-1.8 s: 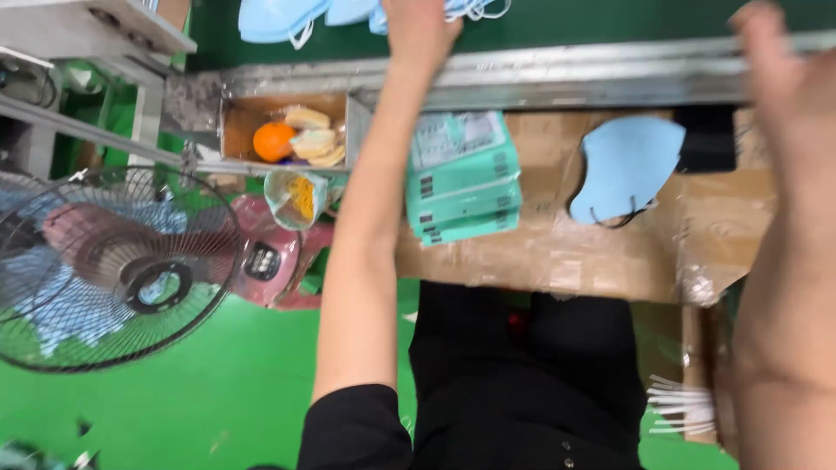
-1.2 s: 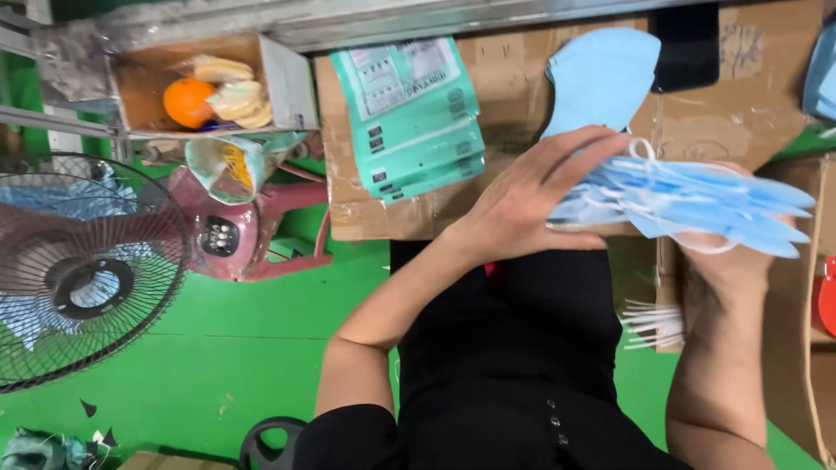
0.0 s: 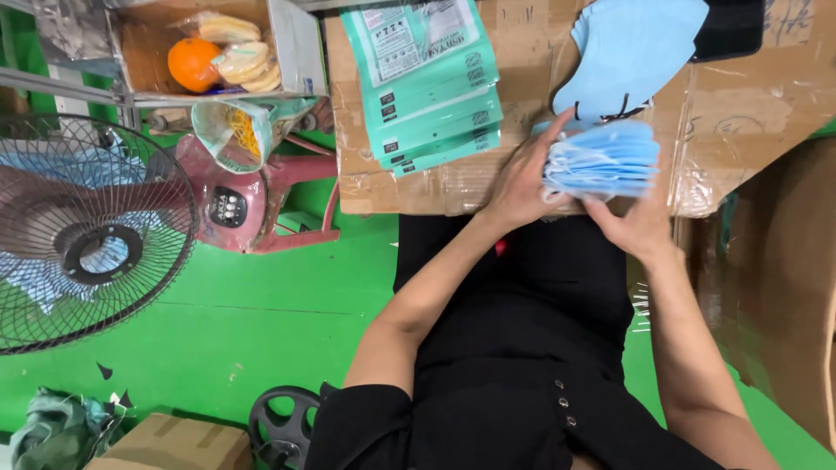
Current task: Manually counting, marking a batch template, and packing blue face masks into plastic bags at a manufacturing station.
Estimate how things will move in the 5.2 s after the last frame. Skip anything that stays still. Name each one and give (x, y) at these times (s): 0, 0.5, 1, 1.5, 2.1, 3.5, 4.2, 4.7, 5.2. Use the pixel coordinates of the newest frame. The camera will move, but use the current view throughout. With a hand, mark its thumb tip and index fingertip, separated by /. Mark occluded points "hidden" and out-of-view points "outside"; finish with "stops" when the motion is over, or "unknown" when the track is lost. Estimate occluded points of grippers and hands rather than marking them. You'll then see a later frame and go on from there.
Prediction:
stack of blue masks with white loops: (604, 161) (698, 164) (619, 157) (639, 93) (465, 87) (517, 86) (585, 55) (660, 156) (677, 189)
green plastic mask bag: (421, 55) (421, 55) (421, 55) (418, 54) (384, 65) (430, 41) (557, 59) (635, 153) (648, 172)
left hand: (578, 191)/(568, 115) (556, 164)/(560, 148) (577, 187)/(577, 121) (417, 82)/(419, 72) (425, 73)/(421, 70) (487, 119)/(476, 105) (553, 169)/(557, 145) (584, 171)/(593, 144) (585, 143)/(584, 132)
right hand: (588, 192)/(634, 140) (713, 175)/(713, 134) (611, 186)/(634, 140) (656, 85)/(635, 79) (483, 62)/(470, 40) (546, 133)/(546, 108) (580, 125)/(585, 122) (668, 160)/(709, 150) (773, 111)/(784, 106)

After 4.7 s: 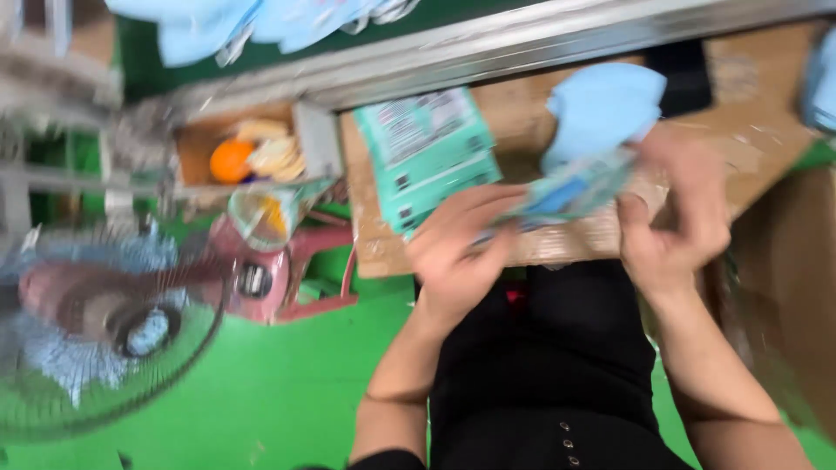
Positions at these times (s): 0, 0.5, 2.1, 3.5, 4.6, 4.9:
stack of blue masks with white loops: (568, 196) (604, 220) hidden hidden hidden hidden
green plastic mask bag: (562, 196) (584, 210) hidden hidden hidden hidden
left hand: (507, 214)/(505, 193) (521, 193)/(518, 184) (617, 119)/(594, 71) (550, 154)/(542, 136) (553, 157)/(546, 133) (556, 163)/(548, 133)
right hand: (585, 198)/(612, 187) (664, 150)/(671, 146) unknown

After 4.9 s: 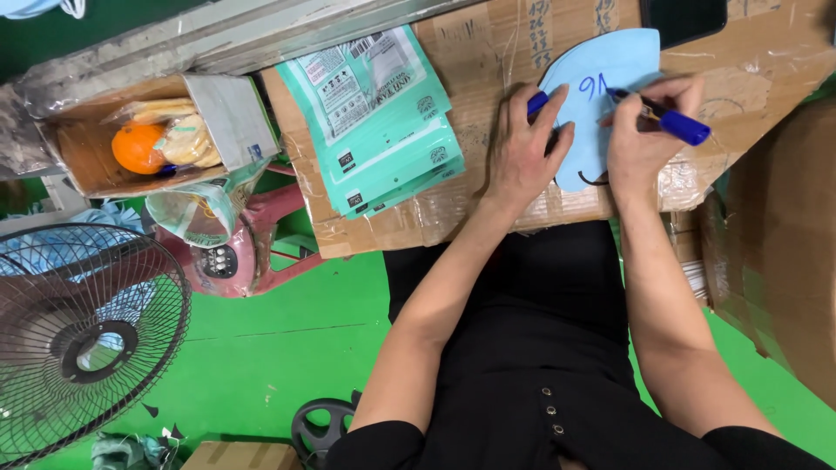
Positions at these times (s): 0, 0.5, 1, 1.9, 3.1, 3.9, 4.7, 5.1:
blue marker pen: (660, 116) (635, 136) (641, 146) (659, 138) (620, 159) (642, 152) (660, 151) (649, 168)
right hand: (629, 91)/(647, 95) (610, 118)/(628, 120) (622, 120)/(636, 124) (639, 114)/(653, 117) (603, 144)/(618, 145) (620, 133)/(636, 135) (638, 130)/(655, 133) (633, 142)/(645, 147)

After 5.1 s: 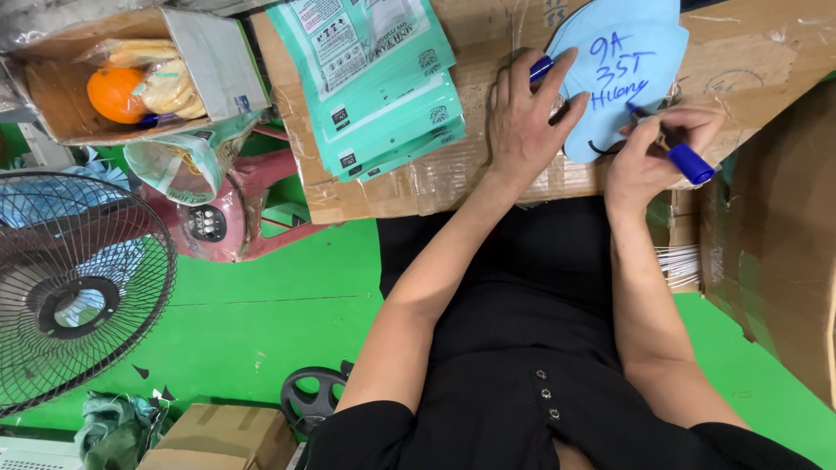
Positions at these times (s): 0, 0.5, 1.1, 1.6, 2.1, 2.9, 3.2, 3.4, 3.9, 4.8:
blue mask with black loops: (617, 68) (617, 68) (617, 68) (617, 68) (617, 68) (827, 25) (764, 46) stops
blue marker pen: (671, 144) (664, 127) (659, 122) (659, 161) (670, 154) (762, 122) (668, 63) (654, 70) (642, 72) (653, 66)
blue marker cap: (539, 68) (540, 66) (540, 66) (540, 64) (536, 57) (564, 40) (543, 66) (538, 70) stops
left hand: (586, 97)/(571, 50) (585, 96)/(570, 48) (587, 98)/(571, 47) (595, 99)/(571, 47) (584, 77)/(567, 40) (614, 52)/(605, 32) (580, 83)/(574, 56) (574, 91)/(569, 54) stops
right hand: (657, 114)/(669, 121) (641, 103)/(659, 104) (634, 101)/(653, 103) (630, 136)/(645, 138) (639, 132)/(657, 130) (748, 91)/(776, 87) (635, 39)/(656, 43) (622, 53)/(644, 52) (614, 57)/(631, 56) (627, 50)/(646, 52)

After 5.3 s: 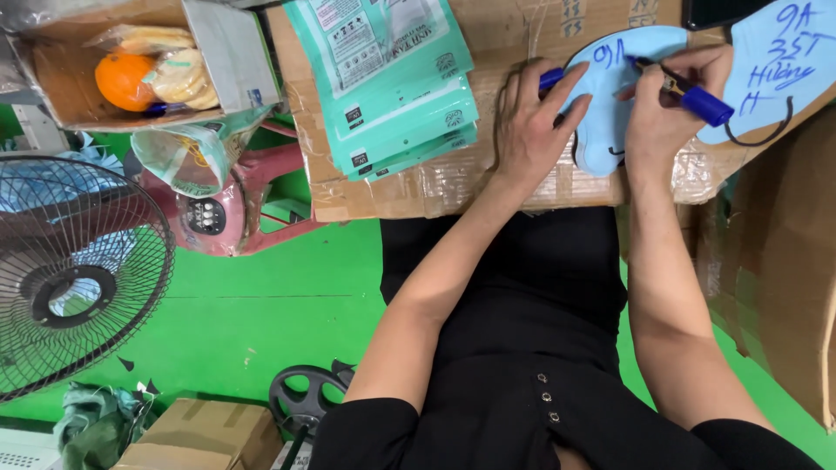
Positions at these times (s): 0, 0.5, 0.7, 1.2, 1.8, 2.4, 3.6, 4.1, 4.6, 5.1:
blue marker pen: (682, 90) (646, 122) (645, 129) (660, 123) (668, 119) (636, 143) (651, 135) (658, 138) (666, 137) (678, 137)
right hand: (653, 66)/(668, 70) (623, 102)/(640, 108) (626, 105)/(643, 110) (633, 101)/(653, 103) (647, 103)/(662, 101) (619, 123)/(634, 128) (627, 114)/(643, 120) (635, 121)/(651, 123) (643, 115)/(657, 122) (655, 109)/(673, 115)

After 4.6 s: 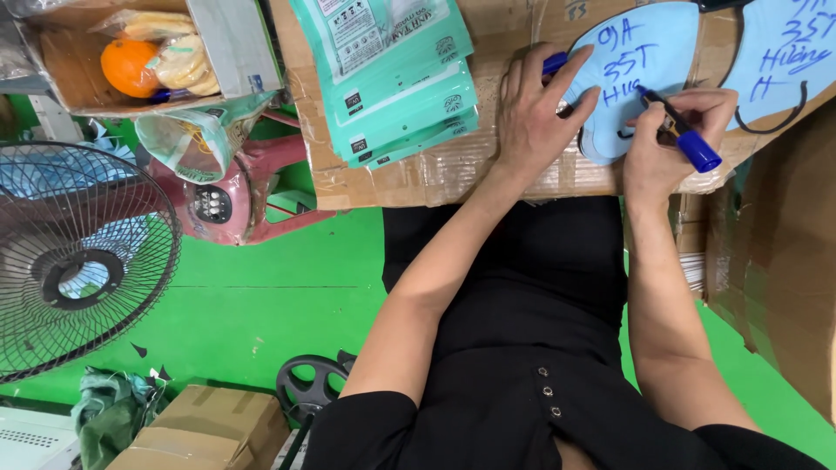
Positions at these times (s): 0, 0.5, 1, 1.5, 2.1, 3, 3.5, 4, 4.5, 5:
blue mask with black loops: (630, 68) (630, 68) (630, 68) (630, 68) (630, 68) (630, 68) (801, 58) (791, 62) stops
blue marker pen: (679, 128) (692, 128) (686, 131) (665, 126) (660, 156) (734, 200) (750, 222) (683, 92) (647, 82) (658, 79)
blue marker cap: (554, 63) (555, 65) (555, 66) (556, 65) (556, 64) (574, 63) (764, 2) (554, 74) (542, 71) (541, 71)
left hand: (597, 93)/(588, 46) (595, 95)/(589, 48) (597, 95)/(589, 49) (597, 94)/(590, 48) (597, 94)/(588, 46) (607, 91)/(604, 45) (803, 6)/outside (589, 87)/(585, 62) (581, 91)/(575, 55) (580, 91)/(574, 57)
right hand: (656, 105)/(670, 112) (669, 98)/(687, 105) (667, 104)/(684, 109) (642, 103)/(662, 109) (643, 132)/(662, 135) (715, 177)/(730, 184) (730, 198)/(746, 204) (653, 70)/(680, 67) (617, 62)/(637, 67) (629, 61)/(647, 63)

